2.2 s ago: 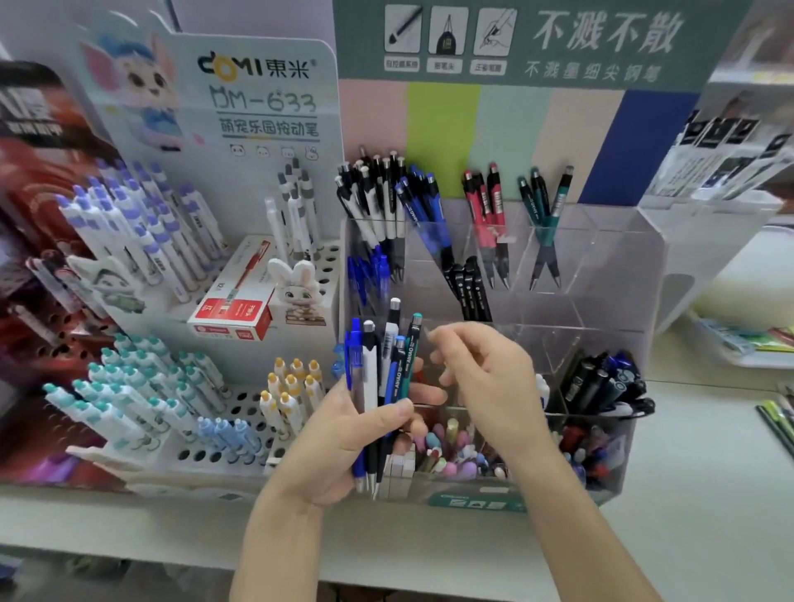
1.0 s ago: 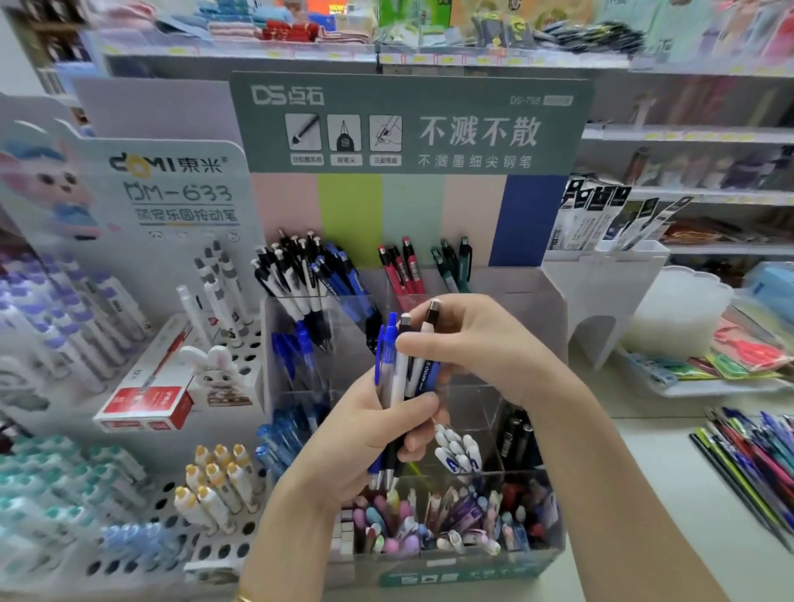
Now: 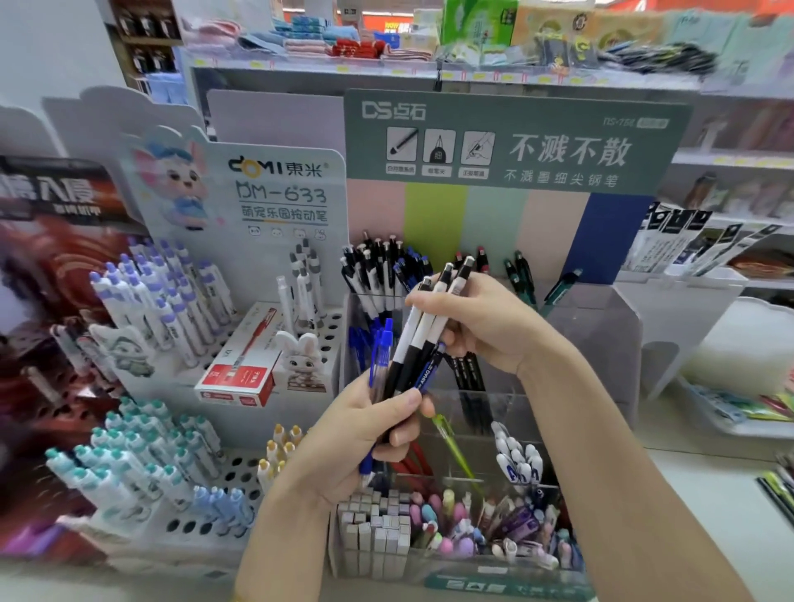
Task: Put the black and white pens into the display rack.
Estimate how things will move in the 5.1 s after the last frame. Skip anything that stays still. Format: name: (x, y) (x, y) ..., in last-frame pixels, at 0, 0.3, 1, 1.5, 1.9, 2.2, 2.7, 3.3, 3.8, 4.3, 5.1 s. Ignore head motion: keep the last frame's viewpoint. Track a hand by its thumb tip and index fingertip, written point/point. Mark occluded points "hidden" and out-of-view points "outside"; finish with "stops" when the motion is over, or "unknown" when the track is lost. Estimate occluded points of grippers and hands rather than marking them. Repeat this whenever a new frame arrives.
black and white pens: (426, 325) (401, 234) (372, 252) (369, 264) (372, 273) (374, 279) stops
clear blue pen: (377, 379) (328, 371) (310, 365) (296, 362) (293, 366) (300, 373) (376, 401) (436, 332) (375, 361) hidden hidden
blue and black pen: (423, 376) (361, 373) (343, 367) (329, 362) (323, 370) (323, 377) (397, 403) (457, 370) (393, 366) (459, 247) (441, 286)
left hand: (420, 395)/(430, 368) (371, 368)/(385, 348) (351, 364)/(367, 338) (344, 356)/(359, 337) (337, 367)/(355, 343) (348, 377)/(350, 368) (416, 417)/(427, 427) (367, 413)/(374, 398) (363, 402)/(373, 386) (401, 381)/(411, 368) (431, 371)/(445, 358)
right hand: (411, 293)/(416, 306) (394, 204)/(403, 216) (353, 247)/(372, 224) (359, 254)/(369, 225) (356, 278)/(360, 253) (375, 252)/(368, 220) (385, 387)/(384, 393) (450, 309)/(444, 320) (371, 357)/(392, 359) (448, 207)/(463, 222) (453, 281)/(477, 273)

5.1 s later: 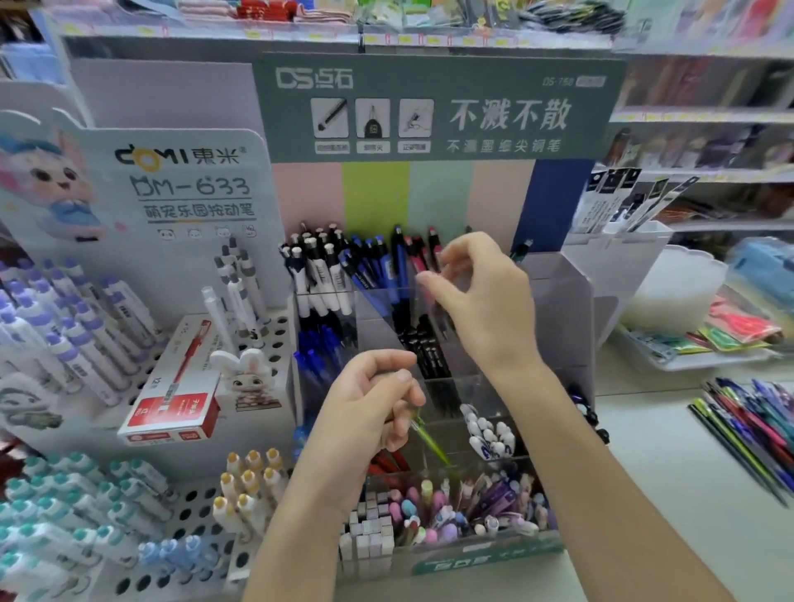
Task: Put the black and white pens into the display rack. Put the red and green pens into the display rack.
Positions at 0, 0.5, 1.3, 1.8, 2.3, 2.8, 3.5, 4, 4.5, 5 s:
white pens with blue clips: hidden hidden hidden hidden hidden hidden hidden (744, 413) outside outside
red pens with black tips: hidden hidden (705, 417) (705, 417) (705, 417) (698, 414) (684, 405) (735, 452) (769, 334) outside
clear blue pen: hidden hidden hidden hidden hidden hidden hidden (767, 472) outside outside
left hand: (402, 370)/(415, 353) outside (775, 453)/(723, 425) (744, 441)/(701, 417) (743, 418)/(691, 403) (736, 430)/(687, 403) (713, 429)/(680, 398) (759, 413)/(735, 403) outside outside
right hand: (413, 269)/(437, 257) outside outside outside outside/(789, 401) outside/(787, 401) outside/(789, 401) outside outside/(793, 406) outside

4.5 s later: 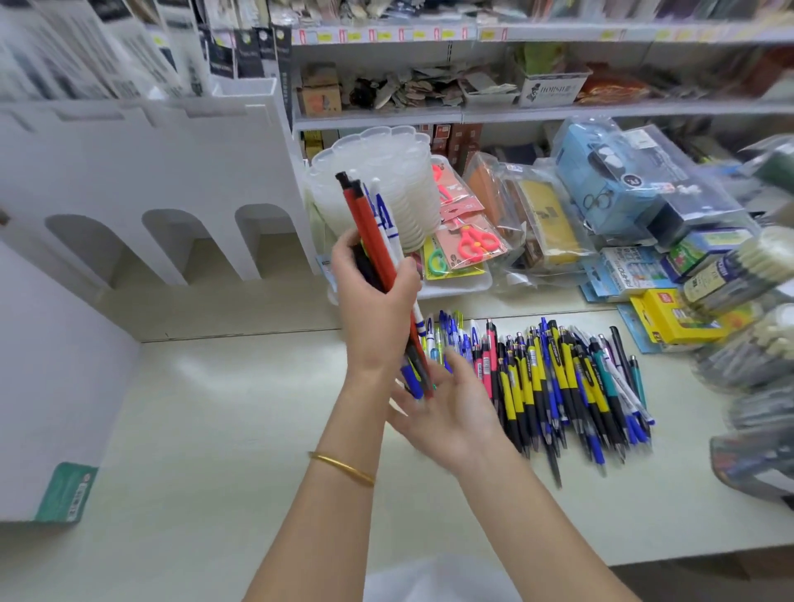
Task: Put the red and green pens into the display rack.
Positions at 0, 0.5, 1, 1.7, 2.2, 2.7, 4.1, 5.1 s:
white pens with blue clips: (390, 236) (460, 279) (449, 366) outside outside outside outside outside
red pens with black tips: (378, 261) (418, 275) (411, 372) (81, 522) outside outside outside outside
lime green pen: hidden hidden (393, 336) outside outside outside outside outside
black pens: hidden (415, 301) (371, 362) outside outside outside outside outside
clear blue pen: (409, 376) (408, 312) (399, 415) outside outside outside outside outside
left hand: (409, 259)/(376, 230) (475, 311)/(436, 249) (485, 408)/(449, 370) (96, 551)/(87, 530) outside outside outside outside
right hand: (436, 350)/(400, 359) (451, 313)/(424, 302) (440, 381)/(415, 373) outside outside outside outside outside

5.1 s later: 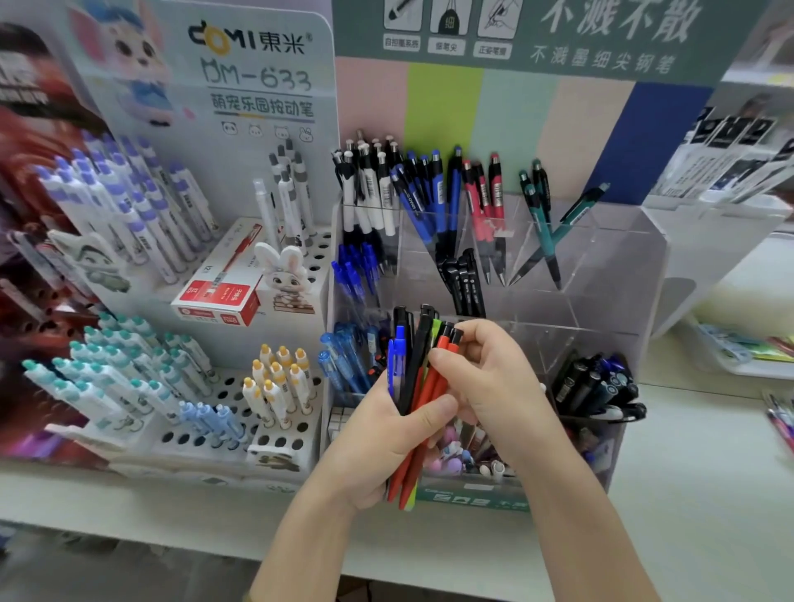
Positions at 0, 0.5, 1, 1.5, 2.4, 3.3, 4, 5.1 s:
red pens with black tips: (426, 403) (476, 390) (449, 412) (430, 389) (398, 378) hidden (387, 366) (387, 366)
lime green pen: (428, 397) (425, 405) (410, 425) (374, 409) (348, 401) (487, 353) hidden (481, 390)
black pens: (418, 354) (417, 345) (419, 361) (378, 349) (341, 354) (407, 347) (457, 344) (497, 280)
slim black pens: (399, 333) (408, 339) (406, 354) (368, 342) (329, 341) (396, 364) (430, 372) (437, 340)
clear blue pen: (396, 370) (396, 360) (394, 376) (355, 368) (325, 379) (385, 369) (416, 377) (421, 356)
left hand: (461, 407)/(453, 387) (456, 368)/(452, 379) (445, 402)/(439, 408) (403, 372)/(393, 398) (374, 374)/(379, 360) (439, 371)/(430, 373) (467, 402)/(476, 401) (481, 359)/(468, 362)
right hand: (430, 350)/(432, 341) (481, 333)/(486, 325) (432, 344)/(427, 315) (437, 319)/(440, 328) (391, 359)/(404, 346) (486, 324)/(500, 295) (435, 344)/(431, 352) (487, 272)/(495, 279)

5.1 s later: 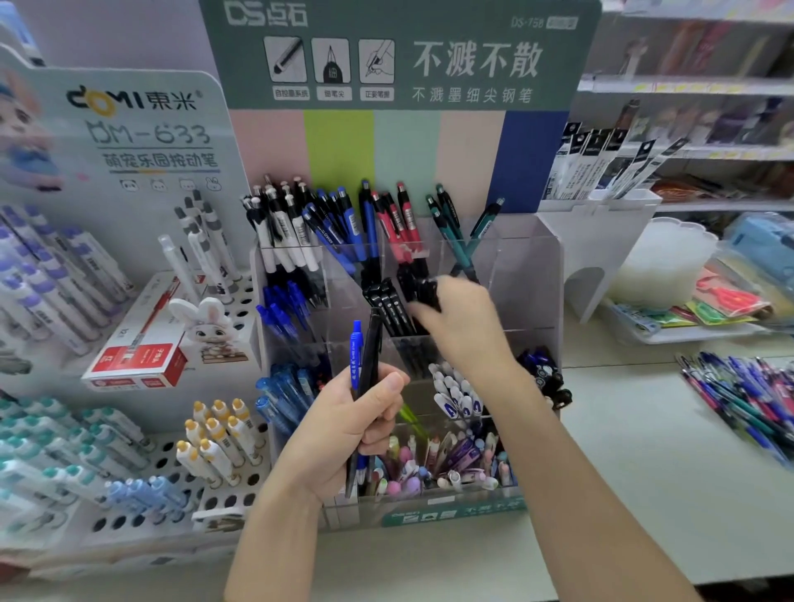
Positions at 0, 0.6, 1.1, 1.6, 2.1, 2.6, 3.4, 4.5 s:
black pens: (422, 298) (402, 303) (402, 303) (402, 303) (402, 303) (402, 303) (402, 303) hidden
slim black pens: (370, 366) (402, 351) (472, 271) (419, 305) (424, 301) (428, 297) (428, 297) hidden
clear blue pen: (356, 385) (383, 378) (379, 376) (375, 378) (348, 317) (301, 306) (298, 313) hidden
left hand: (411, 377)/(404, 382) (439, 377)/(426, 384) (400, 366)/(416, 368) (379, 364)/(402, 367) (352, 362)/(370, 347) (269, 365)/(277, 338) (258, 371)/(270, 344) (782, 478)/(786, 465)
right hand: (411, 291)/(420, 297) (393, 341)/(393, 344) (480, 234)/(477, 250) (408, 306)/(417, 297) (338, 292)/(339, 303) (294, 304)/(306, 293) (276, 318)/(301, 315) outside

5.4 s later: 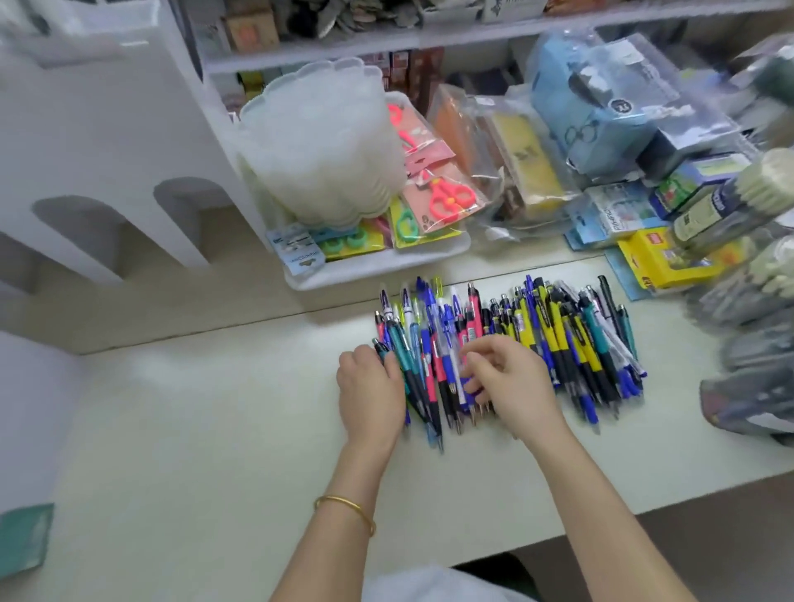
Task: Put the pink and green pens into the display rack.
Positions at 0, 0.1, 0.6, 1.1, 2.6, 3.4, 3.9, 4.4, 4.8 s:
bunch of pink, green and white pens: (407, 360) (407, 360) (407, 360) (395, 338) (398, 332) (389, 338) (402, 340) (391, 354) (375, 364)
left hand: (384, 350)/(376, 363) (382, 340)/(376, 352) (421, 351)/(370, 328) (415, 348)/(372, 334) (415, 346)/(366, 316) (393, 351)/(373, 331) (416, 341)/(391, 331) (405, 356)/(380, 351) (398, 362)/(377, 347)
right hand: (473, 357)/(460, 352) (480, 347)/(466, 341) (467, 325)/(445, 316) (437, 333)/(425, 330) (447, 336)/(428, 332) (449, 339)/(422, 330) (451, 341)/(428, 338) (451, 341)/(424, 335) (447, 344)/(422, 343)

